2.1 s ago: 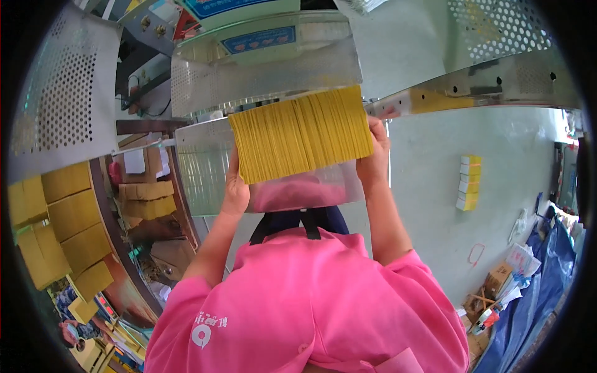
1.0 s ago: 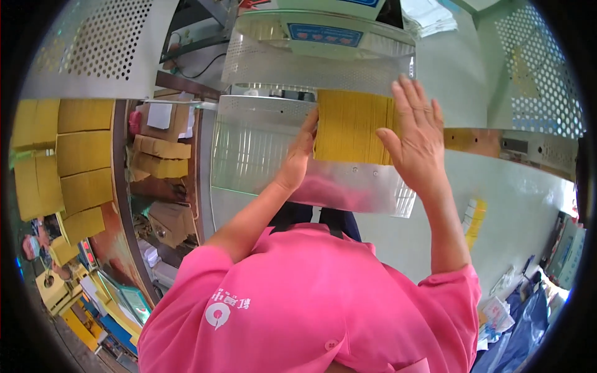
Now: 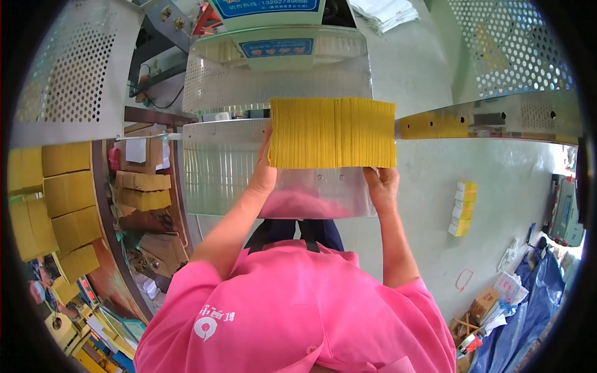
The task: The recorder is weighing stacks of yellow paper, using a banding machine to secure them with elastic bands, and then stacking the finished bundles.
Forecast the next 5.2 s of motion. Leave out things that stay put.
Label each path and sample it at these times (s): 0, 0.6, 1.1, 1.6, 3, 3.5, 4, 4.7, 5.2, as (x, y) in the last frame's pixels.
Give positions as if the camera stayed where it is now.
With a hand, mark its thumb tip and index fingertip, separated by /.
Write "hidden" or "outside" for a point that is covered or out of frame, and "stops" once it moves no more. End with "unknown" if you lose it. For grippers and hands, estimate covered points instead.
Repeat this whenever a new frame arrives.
yellow paper stack: (333, 133) (304, 153) (294, 154) (309, 154) (315, 152) (312, 153) (311, 154) (311, 155) (303, 110)
left hand: (276, 134)/(278, 116) (235, 139)/(259, 150) (230, 156)/(247, 149) (246, 153)/(255, 136) (255, 166)/(253, 141) (249, 156)/(254, 140) (237, 163)/(245, 150) (248, 147)/(260, 134) (242, 102)/(262, 97)
right hand: (370, 167)/(370, 154) (355, 156)/(356, 152) (360, 145)/(351, 140) (370, 147)/(359, 132) (373, 147)/(362, 135) (371, 146)/(359, 134) (371, 146)/(360, 135) (367, 151)/(354, 140) (358, 109)/(344, 99)

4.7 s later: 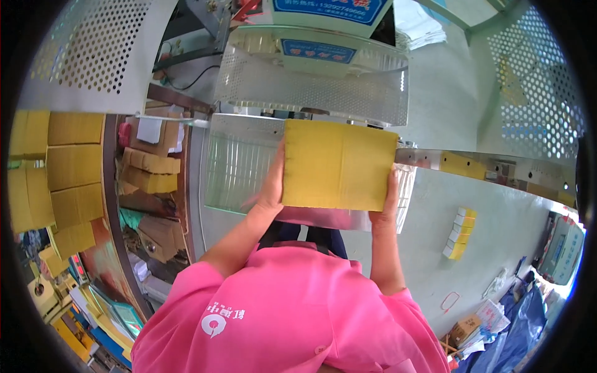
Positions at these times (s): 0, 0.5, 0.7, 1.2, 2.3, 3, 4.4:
yellow paper stack: (339, 165) (338, 120) (338, 119) (342, 117) (351, 123) (318, 178) (455, 299)
left hand: (280, 149)/(292, 137) (281, 102)/(300, 99) (283, 107)/(297, 93) (301, 111)/(302, 93) (323, 116)/(321, 108) (253, 154)/(261, 160) (472, 272)/(463, 279)
right hand: (395, 170)/(382, 157) (395, 130)/(381, 116) (396, 130)/(384, 112) (395, 128)/(385, 109) (402, 136)/(385, 127) (397, 192)/(382, 192) (454, 307)/(451, 300)

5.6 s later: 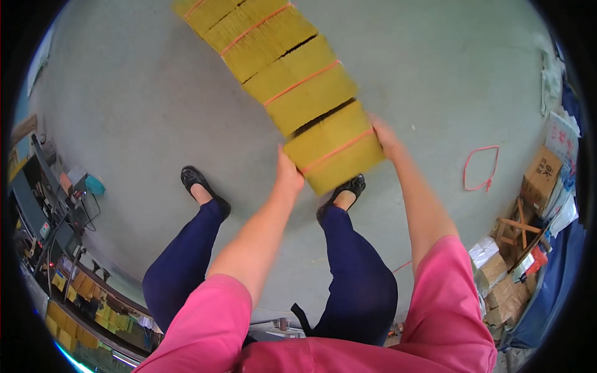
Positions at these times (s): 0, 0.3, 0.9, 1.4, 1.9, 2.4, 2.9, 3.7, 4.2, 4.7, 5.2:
left hand: (281, 144)/(300, 138) (279, 141)/(295, 141) (137, 225)/(142, 213) (190, 337)/(197, 332) (202, 345)/(208, 341) (148, 344)/(152, 339) (133, 366)/(135, 366) stops
right hand: (367, 112)/(355, 112) (393, 127)/(389, 128) (322, 229)/(322, 229) (184, 253)/(179, 235) (82, 248)/(86, 238) (90, 275)/(91, 269) (112, 311)/(113, 309) (120, 353)/(123, 352) (131, 362)/(133, 361) stops

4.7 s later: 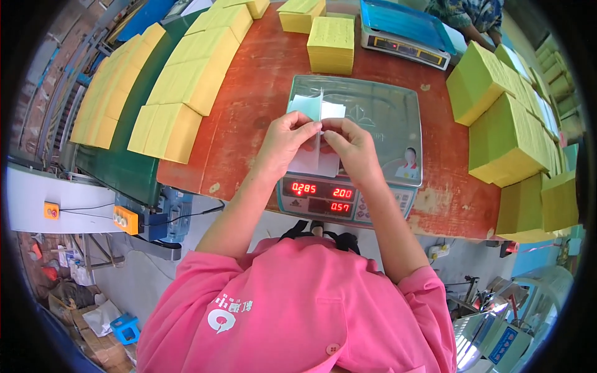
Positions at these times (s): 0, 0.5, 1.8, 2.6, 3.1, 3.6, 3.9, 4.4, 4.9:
yellow paper stack: (560, 200) (560, 200) (560, 200) (560, 200) (560, 200) (569, 192) (563, 180) (566, 170) (554, 152)
white paper sheet: (317, 131) (313, 131) hidden hidden (579, 169) (580, 183) (579, 173) hidden hidden
white paper sheet: (320, 131) (325, 132) (444, 236) (465, 244) (465, 244) (534, 255) (538, 233) (544, 223) (549, 209)
right hand: (328, 134)/(323, 125) (325, 128)/(326, 127) (456, 244)/(456, 241) (473, 248)/(473, 244) (473, 248)/(472, 245) (540, 254)/(539, 249) (546, 236)/(545, 231) (553, 229)/(551, 225) (552, 220)/(554, 219)

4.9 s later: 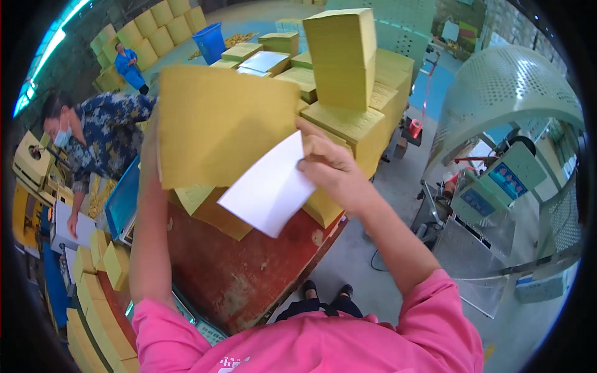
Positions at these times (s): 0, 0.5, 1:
yellow paper stack: (227, 126) (378, 218) (475, 264)
white paper sheet: (271, 186) (461, 283) (497, 286)
left hand: (173, 127)/(169, 104) (303, 259)/(314, 246) (461, 255)/(460, 251)
right hand: (301, 169)/(300, 166) (475, 279)/(473, 260) (504, 283)/(501, 278)

